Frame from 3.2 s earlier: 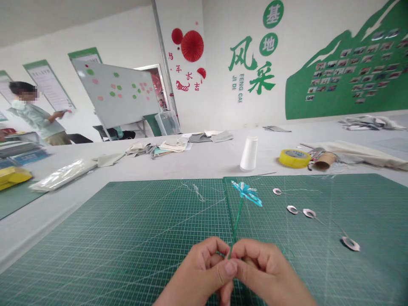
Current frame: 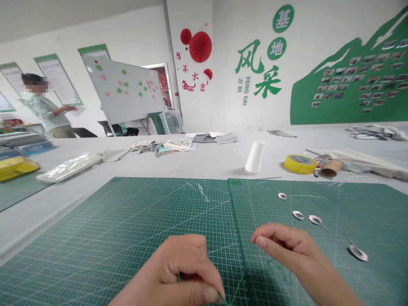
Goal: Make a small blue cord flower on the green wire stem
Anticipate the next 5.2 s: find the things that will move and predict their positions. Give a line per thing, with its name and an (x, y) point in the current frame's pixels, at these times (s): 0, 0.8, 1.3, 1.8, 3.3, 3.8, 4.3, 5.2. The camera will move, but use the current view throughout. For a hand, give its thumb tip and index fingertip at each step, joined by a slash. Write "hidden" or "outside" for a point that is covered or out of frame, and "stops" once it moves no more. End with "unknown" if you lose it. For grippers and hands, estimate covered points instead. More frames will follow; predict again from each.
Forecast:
blue cord flower on green wire stem: (223, 301) (265, 213) (243, 216) (255, 285) (254, 213) (252, 288) (277, 289) (307, 229)
left hand: (224, 291)/outside (206, 227)/(212, 235) (199, 235)/(214, 232) (197, 257)/(208, 279) (205, 236)/(223, 231) (214, 259)/(225, 276) (212, 257)/(222, 275) (226, 231)/(223, 239)

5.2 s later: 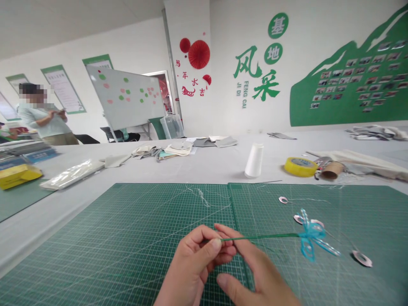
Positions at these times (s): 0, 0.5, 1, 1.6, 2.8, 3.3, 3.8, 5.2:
blue cord flower on green wire stem: (302, 235) (274, 226) (268, 230) (255, 276) (298, 236) (283, 226) (290, 248) (284, 229)
left hand: (224, 238)/(222, 246) (216, 238)/(222, 244) (212, 246)/(228, 243) (226, 270)/(257, 293) (218, 236)/(216, 246) (213, 238)/(214, 250) (215, 255)/(234, 261) (207, 230)/(204, 237)
right hand: (226, 271)/(218, 231) (234, 268)/(220, 263) (256, 262)/(237, 253) (247, 243)/(239, 253) (266, 235)/(249, 209) (230, 266)/(218, 272) (256, 261)/(239, 253) (252, 242)/(245, 217)

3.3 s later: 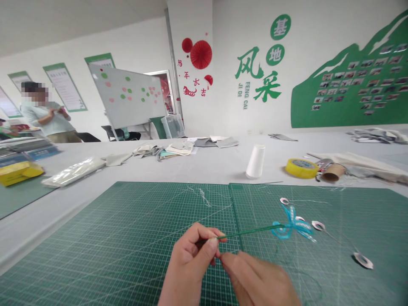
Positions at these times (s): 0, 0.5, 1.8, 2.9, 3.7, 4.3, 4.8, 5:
blue cord flower on green wire stem: (287, 226) (293, 248) (288, 229) (293, 246) (297, 246) (298, 248) (233, 210) (281, 265)
left hand: (217, 237)/(218, 248) (219, 254)/(238, 260) (211, 229)/(208, 236) (222, 248)/(232, 258) (228, 240)/(243, 255) (232, 262)/(232, 284) (203, 236)/(207, 251) (214, 253)/(214, 277)
right hand: (233, 265)/(221, 271) (259, 260)/(243, 252) (254, 242)/(247, 217) (260, 259)/(245, 246) (256, 253)/(243, 240) (253, 254)/(241, 240) (282, 224)/(273, 222) (292, 212)/(288, 211)

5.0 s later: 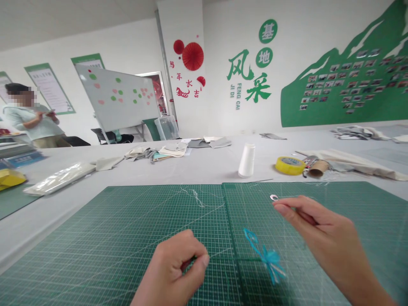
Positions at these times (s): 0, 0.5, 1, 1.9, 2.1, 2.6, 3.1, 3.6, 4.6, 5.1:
blue cord flower on green wire stem: (265, 259) (304, 288) (266, 218) (249, 202) (258, 205) (244, 199) (263, 219) (276, 237) (297, 293) (280, 231)
left hand: (202, 252)/(201, 276) (201, 252)/(196, 277) (209, 237)/(206, 250) (211, 238)/(208, 252) (213, 238)/(210, 251) (209, 238)/(211, 250) (210, 245)/(214, 256) (219, 263)/(228, 273) (214, 269)/(210, 291) (202, 240)/(200, 257)
right hand: (276, 207)/(273, 207) (252, 218)/(253, 229) (243, 232)/(235, 211) (221, 261)/(216, 276) (223, 263)/(216, 275) (225, 266)/(217, 279) (231, 268)/(218, 263) (240, 250)/(229, 243) (262, 222)/(266, 231) (244, 239)/(248, 250)

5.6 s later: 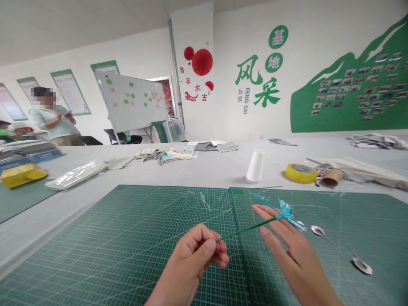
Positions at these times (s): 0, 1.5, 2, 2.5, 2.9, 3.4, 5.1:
blue cord flower on green wire stem: (279, 218) (265, 215) (291, 250) (299, 259) (265, 242) (316, 268) (284, 233)
left hand: (218, 236)/(217, 248) (216, 245)/(218, 255) (227, 262)/(228, 274) (237, 267)/(235, 280) (215, 246)/(216, 260) (219, 245)/(212, 255) (227, 253)/(227, 263)

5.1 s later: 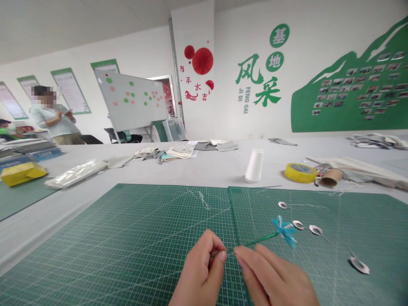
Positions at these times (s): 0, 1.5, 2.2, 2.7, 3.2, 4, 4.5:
blue cord flower on green wire stem: (280, 233) (251, 301) (295, 237) (277, 217) (273, 219) (291, 243) (281, 247)
left hand: (224, 252)/(223, 262) (227, 281)/(215, 289) (222, 242)/(215, 250) (218, 235)/(211, 244) (220, 240)/(216, 248) (228, 254)/(231, 267) (224, 254)/(223, 268)

